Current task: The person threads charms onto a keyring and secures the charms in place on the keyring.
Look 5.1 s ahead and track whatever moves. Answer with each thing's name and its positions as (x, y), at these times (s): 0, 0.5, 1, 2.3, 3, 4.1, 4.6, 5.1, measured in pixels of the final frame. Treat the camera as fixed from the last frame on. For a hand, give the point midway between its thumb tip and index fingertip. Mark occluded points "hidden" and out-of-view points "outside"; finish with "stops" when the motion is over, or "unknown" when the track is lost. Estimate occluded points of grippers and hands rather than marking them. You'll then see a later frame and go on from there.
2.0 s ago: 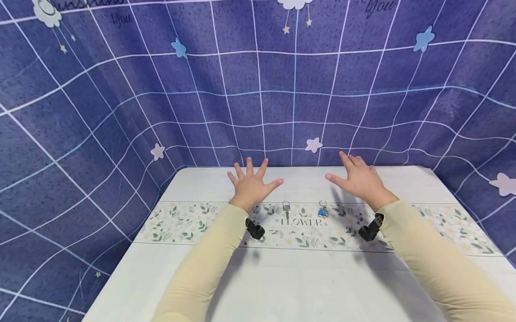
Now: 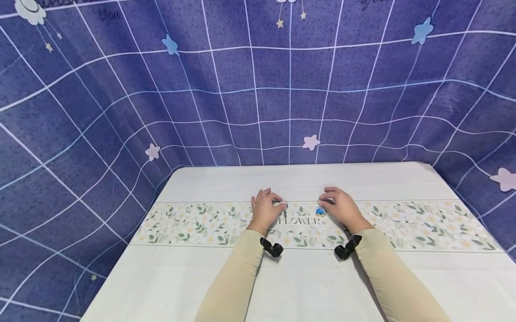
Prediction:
silver key with small ring: (285, 210) (285, 210) (285, 209) (287, 206) (288, 197) (289, 190) (288, 188) (288, 186)
keyring with blue charm: (320, 210) (320, 210) (320, 210) (320, 208) (322, 201) (318, 192) stops
left hand: (278, 203) (279, 204) (279, 204) (282, 200) (281, 193) (281, 183) stops
right hand: (315, 201) (316, 201) (317, 200) (314, 196) (314, 190) (313, 178) (313, 175) (313, 174)

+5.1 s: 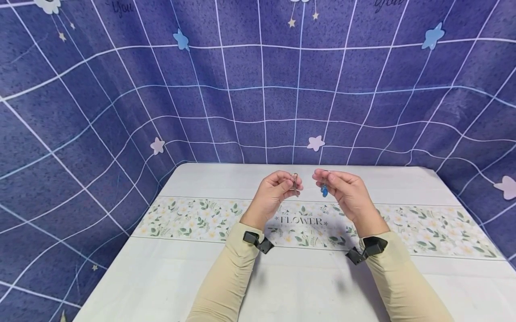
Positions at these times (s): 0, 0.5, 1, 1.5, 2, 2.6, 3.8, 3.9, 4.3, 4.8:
silver key with small ring: (294, 184) (294, 188) (294, 185) (295, 187) (295, 192) (294, 193) (297, 198) (298, 198) (298, 198) (302, 197)
keyring with blue charm: (324, 190) (325, 190) (326, 191) (319, 192) (317, 193) (315, 194) (314, 193) (314, 194) stops
left hand: (286, 181) (291, 180) (294, 180) (294, 182) (296, 185) (297, 186) (301, 191) (301, 192) (301, 194) (303, 196)
right hand: (319, 174) (319, 175) (319, 174) (317, 176) (315, 178) (313, 181) stops

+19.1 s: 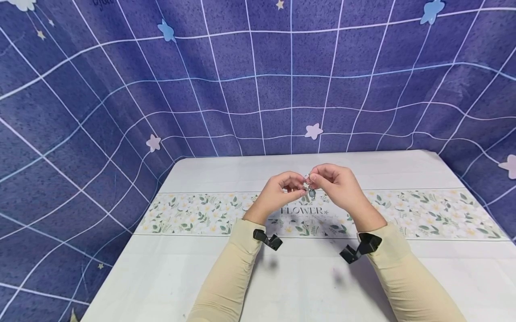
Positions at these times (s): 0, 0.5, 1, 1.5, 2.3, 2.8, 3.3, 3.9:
silver key with small ring: (307, 190) (307, 185) (300, 181) (293, 176) (292, 164) stops
keyring with blue charm: (312, 191) (313, 190) (312, 189) (311, 187) (304, 188) (290, 185) (294, 186) (302, 185)
left hand: (300, 187) (302, 191) (293, 186) (283, 178) (281, 163) stops
right hand: (304, 176) (307, 175) (308, 174) (307, 174) (303, 177) (296, 181) (290, 187) (288, 188)

